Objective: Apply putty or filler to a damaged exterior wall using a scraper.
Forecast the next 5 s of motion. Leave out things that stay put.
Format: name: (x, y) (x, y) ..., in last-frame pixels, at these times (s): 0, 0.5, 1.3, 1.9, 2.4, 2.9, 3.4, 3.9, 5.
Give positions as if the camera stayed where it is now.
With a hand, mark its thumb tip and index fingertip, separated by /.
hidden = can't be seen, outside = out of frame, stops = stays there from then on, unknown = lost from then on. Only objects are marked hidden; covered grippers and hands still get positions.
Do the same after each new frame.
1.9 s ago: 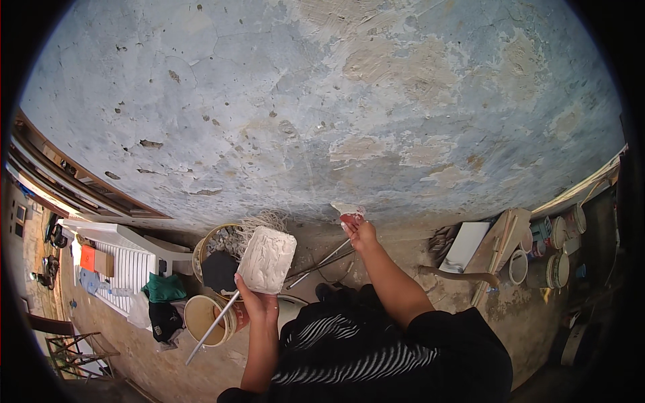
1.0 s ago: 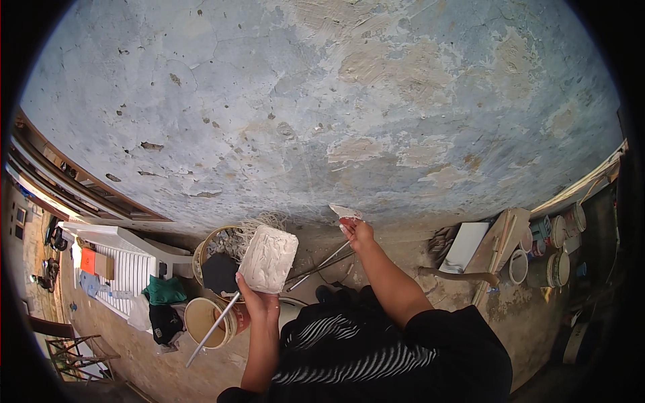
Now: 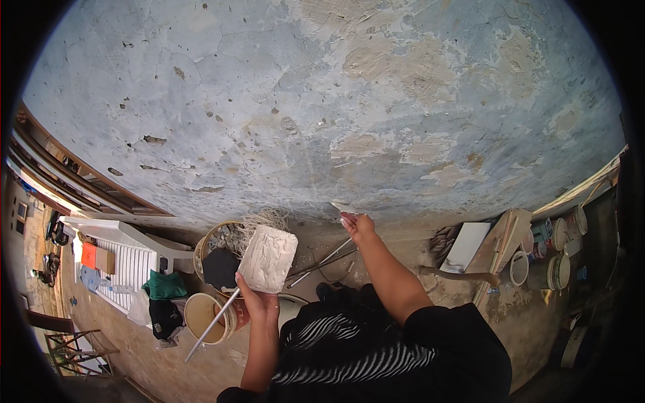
white rectangular putty tray: hidden hidden (305, 240) (310, 264) (394, 318) (445, 386) (517, 378) (562, 338) (582, 323)
red putty scraper: (346, 210) (354, 207) (361, 210) (361, 228) (421, 329) (490, 388) (544, 367) (576, 342) (598, 312)
right hand: (355, 216)/(349, 212) (358, 214)/(359, 213) (366, 214)/(365, 213) (371, 244)/(370, 238) (441, 334)/(427, 337) (509, 374)/(502, 384) (549, 364)/(549, 363) (579, 339)/(580, 333) (595, 320)/(597, 315)

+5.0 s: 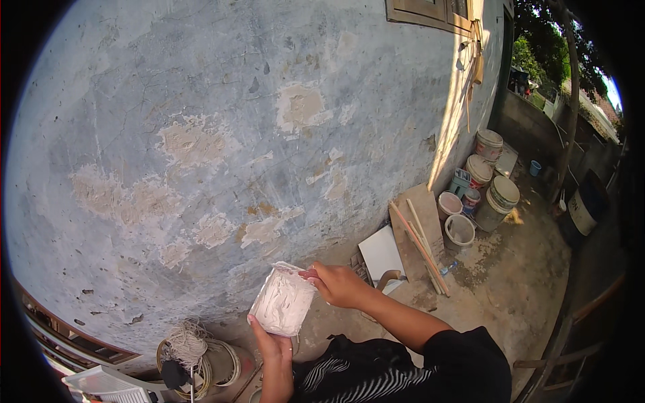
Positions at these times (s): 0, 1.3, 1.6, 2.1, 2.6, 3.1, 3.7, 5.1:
white rectangular putty tray: (282, 300) (262, 319) (294, 336) (492, 305) (553, 267) (547, 213) (508, 131) (537, 136)
red putty scraper: (297, 270) (239, 338) (320, 343) (516, 305) (571, 259) (557, 212) (516, 128) (544, 134)
left hand: (246, 316)/(264, 298) (225, 316)/(250, 311) (259, 332)/(283, 326) (477, 306)/(481, 300) (548, 263)/(546, 262) (541, 206)/(541, 209) (500, 124)/(502, 130) (535, 133)/(533, 135)
right hand: (312, 281)/(313, 272) (256, 348)/(253, 341) (331, 358)/(330, 348) (521, 310)/(520, 305) (574, 264)/(574, 261) (561, 216)/(560, 214) (521, 131)/(519, 130) (547, 137)/(546, 134)

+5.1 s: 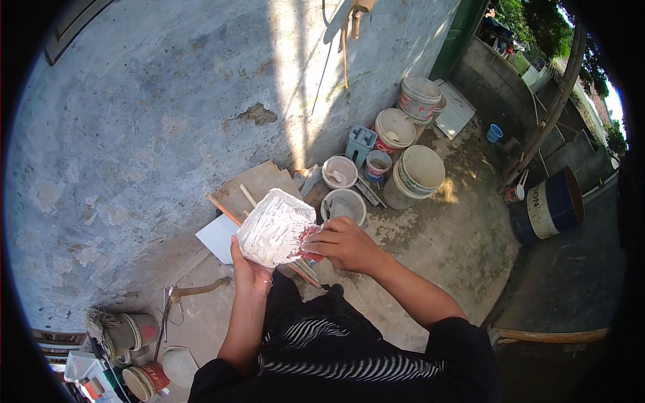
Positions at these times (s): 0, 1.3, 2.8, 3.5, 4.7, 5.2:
white rectangular putty tray: (275, 229) (178, 89) (184, 81) (179, 89) (180, 86) (180, 79)
red putty scraper: (299, 242) (202, 60) (180, 42) (175, 50) (190, 35) (201, 41)
left hand: (231, 236)/(254, 225) (156, 100)/(169, 96) (160, 88)/(175, 84) (150, 92)/(168, 89) (153, 89)/(170, 88) (158, 89)/(171, 85)
right hand: (324, 252)/(310, 248) (209, 55)/(208, 56) (195, 40)/(186, 36) (189, 50)/(179, 50) (199, 27)/(196, 28) (209, 35)/(207, 35)

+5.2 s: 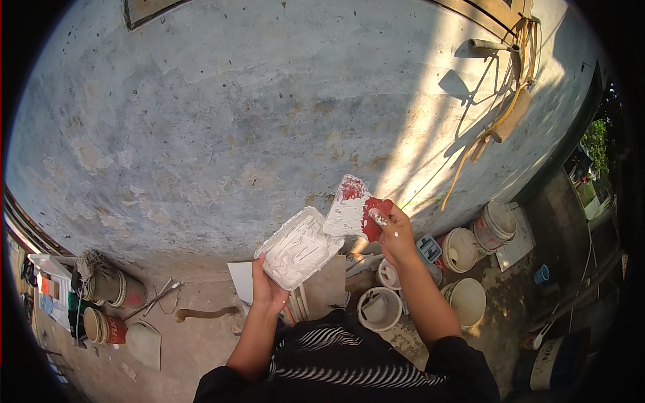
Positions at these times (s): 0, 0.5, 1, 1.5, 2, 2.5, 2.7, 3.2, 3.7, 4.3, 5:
white rectangular putty tray: (299, 248) (301, 238) (299, 229) (294, 229) (295, 226) (287, 218) (292, 217) (299, 223) (292, 228) (268, 225) (217, 207)
red putty scraper: (356, 211) (340, 213) (318, 212) (323, 189) (334, 191) (354, 184) (377, 179) (363, 193) (335, 206) (326, 210) (268, 207)
left hand: (261, 253)/(282, 241) (270, 243)/(287, 233) (269, 234)/(287, 225) (266, 230)/(287, 219) (264, 231)/(285, 220) (251, 226)/(271, 213) (254, 227)/(274, 214) (267, 231)/(283, 219) (260, 236)/(277, 224) (234, 233)/(254, 223) (195, 206)/(213, 203)
right hand: (373, 211)/(369, 204) (355, 220)/(352, 213) (337, 223)/(330, 214) (334, 217)/(321, 202) (339, 216)/(327, 202) (354, 214)/(347, 195) (379, 197)/(381, 179) (378, 196)/(375, 185) (344, 215)/(342, 208) (335, 218)/(334, 212) (276, 219)/(276, 214)

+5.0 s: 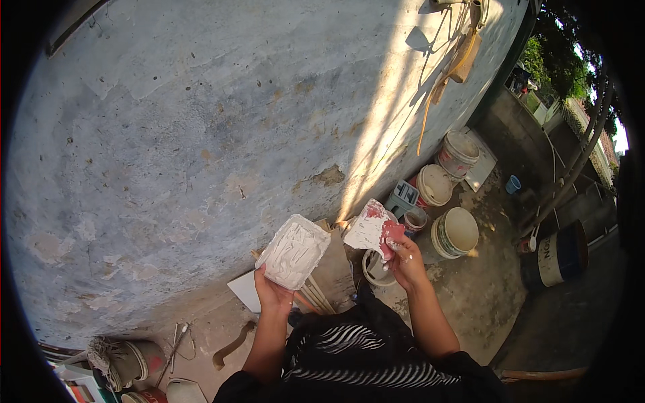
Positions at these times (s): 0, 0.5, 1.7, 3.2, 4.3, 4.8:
white rectangular putty tray: (293, 252) (361, 243) (399, 197) (383, 204) (359, 208) (362, 205)
red putty scraper: (373, 230) (410, 209) (412, 164) (398, 171) (382, 173) (388, 170)
left hand: (264, 264)/(278, 249) (343, 259)/(346, 243) (395, 211)/(386, 200) (378, 220)/(369, 208) (350, 225)/(344, 214) (352, 220)/(346, 209)
right hand: (392, 240)/(386, 235) (425, 211)/(418, 207) (420, 165)/(417, 163) (403, 169)/(401, 170) (386, 169)/(385, 167) (391, 166)/(391, 165)

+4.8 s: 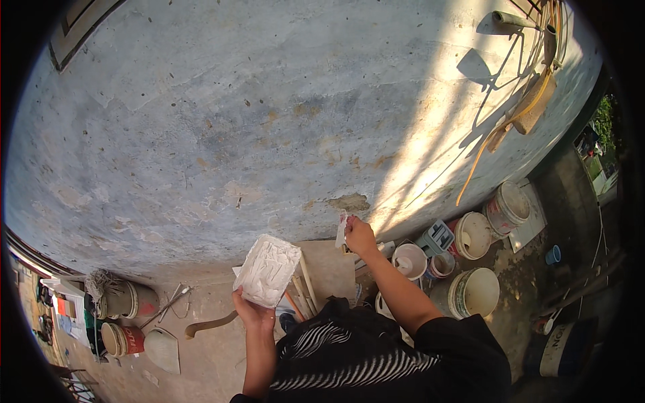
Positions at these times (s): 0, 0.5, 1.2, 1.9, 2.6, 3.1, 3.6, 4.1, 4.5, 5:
white rectangular putty tray: (268, 271) (261, 280) (260, 282) (264, 276) (259, 288) (266, 288) (267, 288) (269, 288) (267, 275) (270, 269)
red putty scraper: (343, 230) (330, 229) (324, 231) (337, 224) (330, 236) (339, 228) (357, 209) (353, 211) (351, 203) (353, 196)
left hand: (238, 287)/(251, 269) (231, 297)/(245, 279) (231, 299)/(244, 280) (234, 293)/(248, 275) (230, 304)/(243, 284) (238, 304)/(251, 285) unknown
right hand: (347, 226)/(350, 224) (336, 227)/(339, 226) (331, 226)/(333, 226) (347, 221)/(347, 221) (340, 229)/(341, 229) (347, 223)/(346, 221) (365, 213)/(362, 210) (367, 217)/(362, 213) (363, 210)/(357, 207) (366, 200)/(362, 200)

